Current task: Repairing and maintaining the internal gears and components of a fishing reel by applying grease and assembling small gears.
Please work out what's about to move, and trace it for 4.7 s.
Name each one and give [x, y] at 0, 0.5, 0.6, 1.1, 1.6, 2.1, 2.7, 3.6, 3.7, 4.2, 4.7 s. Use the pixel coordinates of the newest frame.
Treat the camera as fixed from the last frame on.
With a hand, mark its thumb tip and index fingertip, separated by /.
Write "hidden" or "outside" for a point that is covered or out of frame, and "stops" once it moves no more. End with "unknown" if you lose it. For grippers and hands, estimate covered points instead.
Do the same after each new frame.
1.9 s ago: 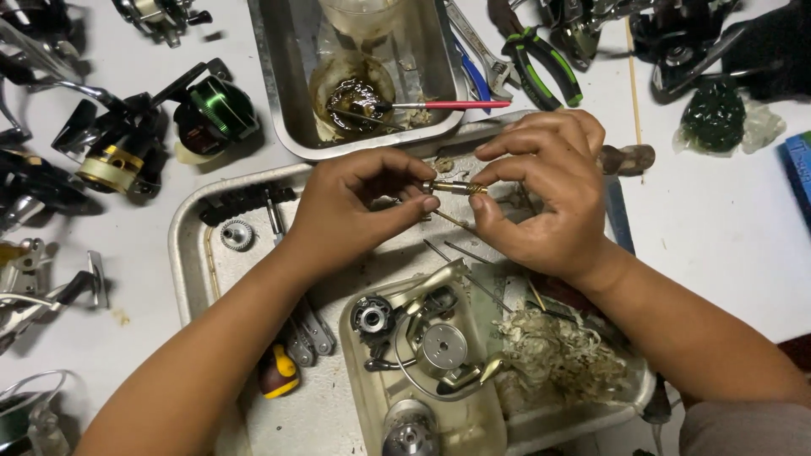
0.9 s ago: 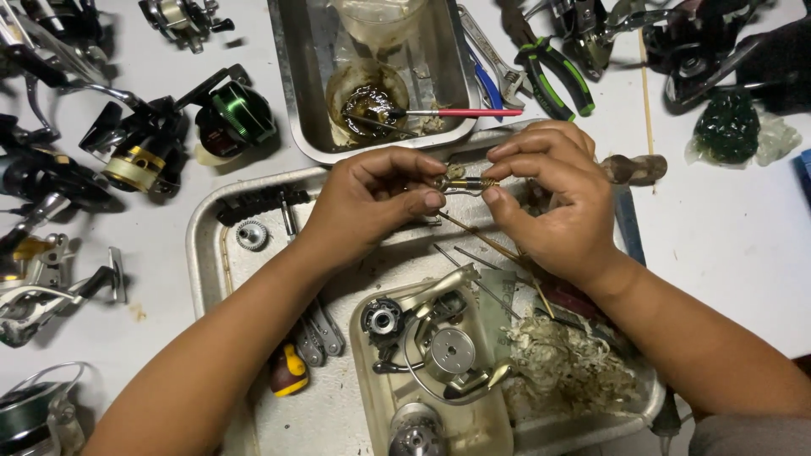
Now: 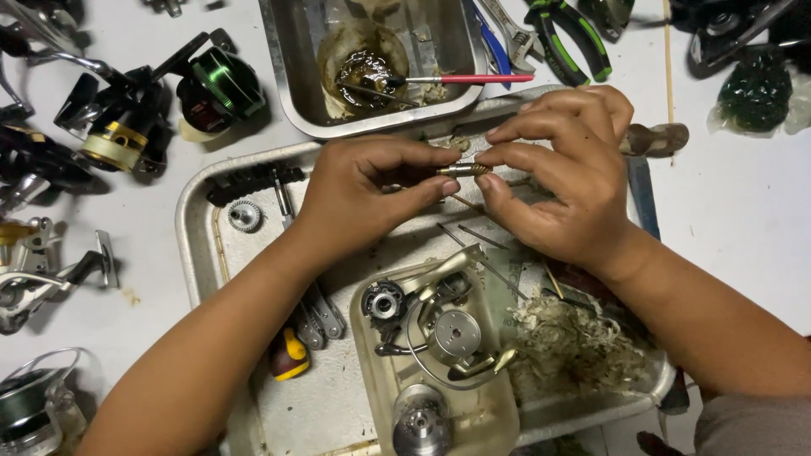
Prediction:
brass pinion gear shaft: [465, 170] [460, 169] [459, 166] [462, 165] [462, 174] [465, 180] [466, 183] [459, 184] [461, 182] [470, 154] [526, 134]
small steel ball bearing: [450, 170] [449, 169] [448, 167] [452, 167] hidden hidden hidden [448, 187] [448, 185] [432, 158] [433, 139]
left hand: [452, 187]/[455, 157] [452, 184]/[454, 157] [451, 182]/[453, 156] [457, 192]/[453, 156] [449, 190]/[461, 165] [452, 194]/[469, 169] [453, 195]/[462, 180] [462, 205]/[459, 174] [460, 202]/[458, 174] [441, 170]/[441, 145] [431, 156]/[432, 139]
right hand: [477, 170]/[483, 158] [476, 175]/[481, 164] [473, 178]/[478, 160] [475, 168]/[477, 155] [484, 170]/[471, 165] [480, 180]/[464, 168] [477, 181]/[463, 170] [479, 177]/[466, 170] [479, 179]/[469, 167] [488, 157]/[482, 147] [543, 139]/[549, 130]

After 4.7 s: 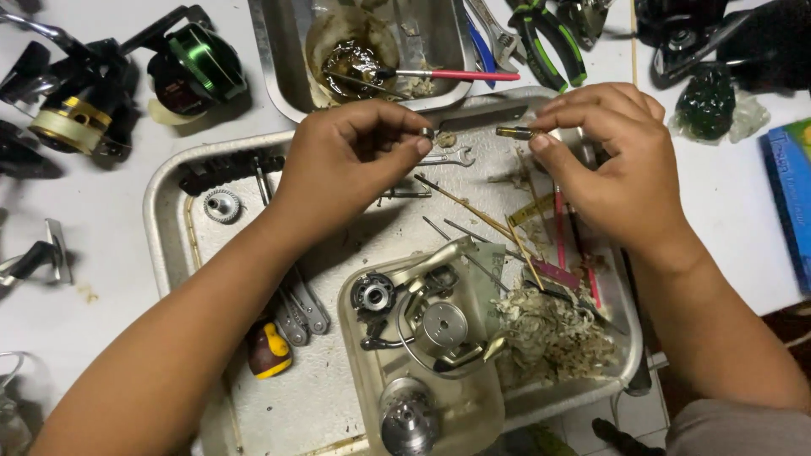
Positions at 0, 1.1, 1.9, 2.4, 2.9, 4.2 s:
brass pinion gear shaft: [514, 132] [449, 174] [477, 155] [488, 154] [485, 149] [543, 185]
small steel ball bearing: [428, 133] [418, 141] [435, 138] [434, 136] [430, 133] [387, 98]
left hand: [425, 150]/[427, 133] [424, 148]/[429, 145] [435, 146]/[432, 142] [428, 141]/[431, 141] [423, 134]/[432, 141] [379, 101]/[386, 89]
right hand: [531, 138]/[536, 129] [472, 173]/[461, 160] [497, 162]/[482, 141] [506, 161]/[491, 144] [503, 154]/[491, 143] [554, 192]/[557, 179]

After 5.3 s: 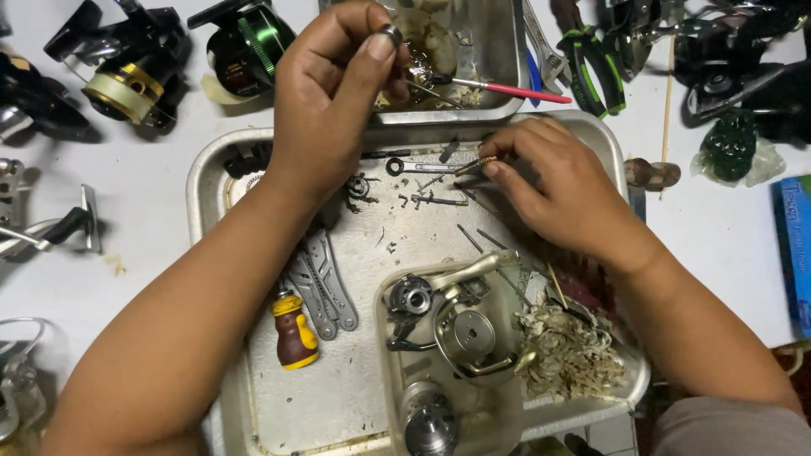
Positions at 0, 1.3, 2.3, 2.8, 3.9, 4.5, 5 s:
brass pinion gear shaft: [475, 165] [503, 185] hidden hidden hidden hidden hidden
small steel ball bearing: [390, 35] [400, 51] [481, 120] [486, 115] [489, 118] [486, 129] hidden
left hand: [385, 40]/[393, 39] [395, 53]/[396, 50] [480, 130]/[473, 128] [476, 122]/[482, 121] [483, 127]/[487, 118] [488, 143]/[489, 119] [473, 150]/[480, 143]
right hand: [490, 168]/[486, 156] [505, 194]/[507, 173] [480, 132]/[485, 108] [478, 129]/[489, 109] [490, 131]/[494, 107] [481, 131]/[492, 102] [470, 145]/[480, 129]

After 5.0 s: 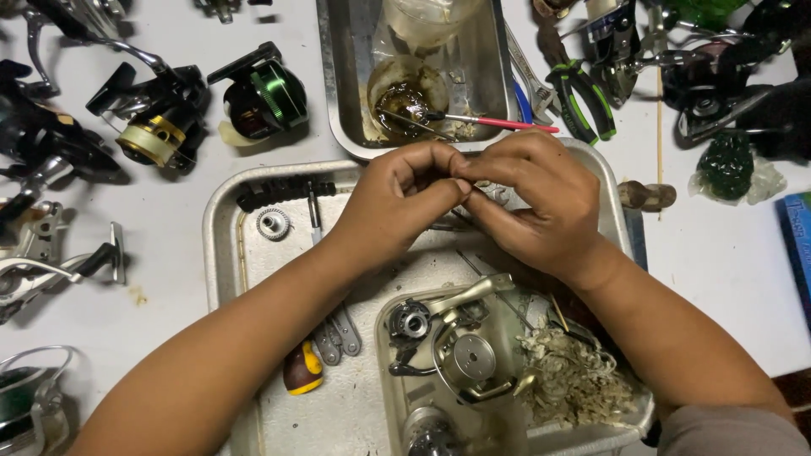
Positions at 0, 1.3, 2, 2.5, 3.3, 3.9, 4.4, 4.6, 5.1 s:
small steel ball bearing: hidden hidden [476, 173] [490, 159] [489, 155] [477, 165] [476, 170] [478, 174] [455, 182]
left hand: [462, 184]/[468, 177] [446, 156]/[449, 156] [467, 170]/[478, 175] [476, 182]/[485, 152] [470, 173]/[477, 144] [472, 169]/[476, 166] [467, 168]/[474, 165] [472, 173]/[477, 161] [456, 206]/[454, 171]
right hand: [458, 180]/[466, 166] [480, 215]/[453, 143] [473, 179]/[485, 162] [486, 166]/[492, 148] [492, 171]/[491, 140] [476, 175]/[484, 158] [483, 179]/[484, 158] [480, 179]/[488, 162] [618, 196]/[623, 187]

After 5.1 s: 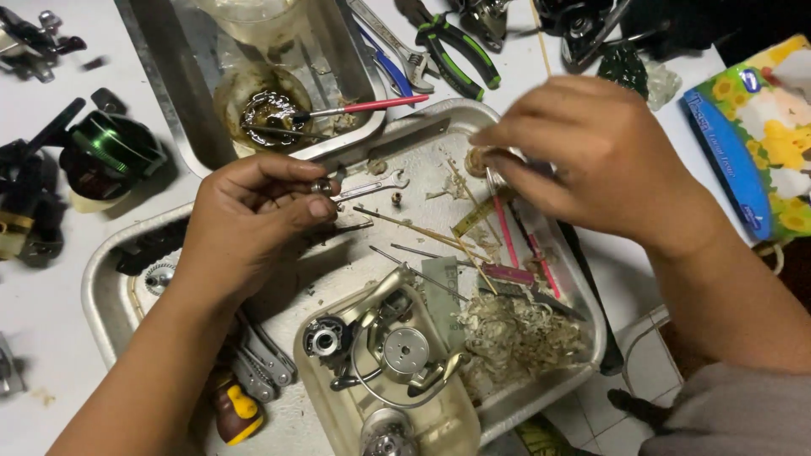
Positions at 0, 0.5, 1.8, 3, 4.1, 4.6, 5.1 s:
small steel ball bearing: [322, 186] [340, 194] [349, 199] [350, 209] [350, 198] [330, 182] [332, 192]
pink-handled brush with black tip: [502, 228] [506, 236] [542, 120] [454, 200] [503, 163] [522, 212] [501, 224]
left hand: [328, 211]/[320, 175] [339, 215]/[335, 183] [351, 224]/[343, 191] [352, 230]/[343, 200] [348, 216]/[345, 186] [333, 189]/[338, 170] [328, 201]/[316, 122]
right hand: [481, 156]/[481, 146] [518, 193]/[504, 210] [518, 134]/[520, 121] [415, 215]/[412, 195] [459, 171]/[455, 162] [516, 189]/[505, 191] [511, 215]/[492, 202]

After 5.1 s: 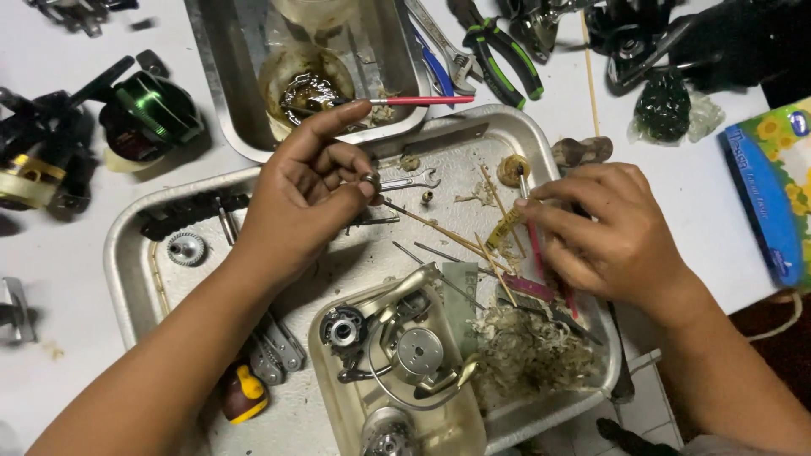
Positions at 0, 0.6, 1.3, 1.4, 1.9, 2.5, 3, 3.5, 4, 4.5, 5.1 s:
brass pinion gear shaft: [426, 198] [426, 198] [426, 198] [426, 198] [426, 198] [426, 198] [426, 198] [426, 198] [426, 198] [408, 192] [379, 182]
small steel ball bearing: [370, 181] [372, 183] [358, 168] [356, 166] [382, 191] [400, 147] [405, 155] [425, 153] [529, 152] [557, 166] [418, 183]
left hand: [365, 190]/[364, 109] [373, 198]/[340, 84] [376, 201]/[336, 83] [361, 182]/[301, 72] [386, 201]/[359, 105] [381, 194]/[328, 86] [387, 199]/[338, 88] [410, 233]/[367, 123] [429, 221]/[439, 193] [414, 209]/[414, 214] [355, 210]/[371, 165]
right hand: [545, 227]/[527, 211] [392, 273]/[366, 171] [384, 274]/[363, 166] [384, 274]/[363, 170] [386, 203]/[378, 178] [399, 154]/[398, 133] [400, 168]/[407, 147] [423, 167]/[423, 137] [524, 168]/[539, 141] [552, 182]/[563, 154] [422, 202]/[417, 171]

